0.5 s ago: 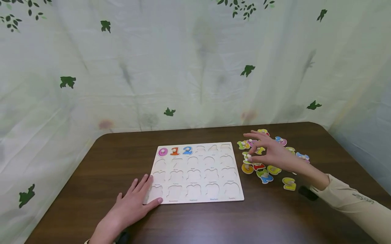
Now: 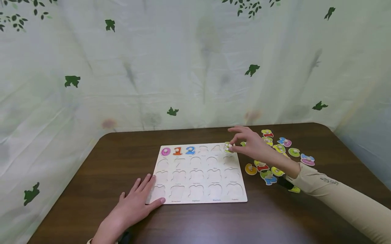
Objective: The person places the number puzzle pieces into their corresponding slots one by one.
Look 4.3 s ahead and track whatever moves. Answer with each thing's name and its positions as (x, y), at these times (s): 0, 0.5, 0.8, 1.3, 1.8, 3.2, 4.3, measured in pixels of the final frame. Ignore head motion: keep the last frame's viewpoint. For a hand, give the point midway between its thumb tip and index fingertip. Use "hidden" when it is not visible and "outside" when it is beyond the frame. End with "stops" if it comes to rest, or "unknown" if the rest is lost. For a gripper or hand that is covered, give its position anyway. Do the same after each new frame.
green number 3 puzzle piece: (229, 148) (207, 148) (203, 149) stops
right hand: (224, 149) (203, 149) (199, 150) (199, 150) (204, 146) (270, 143) (308, 170)

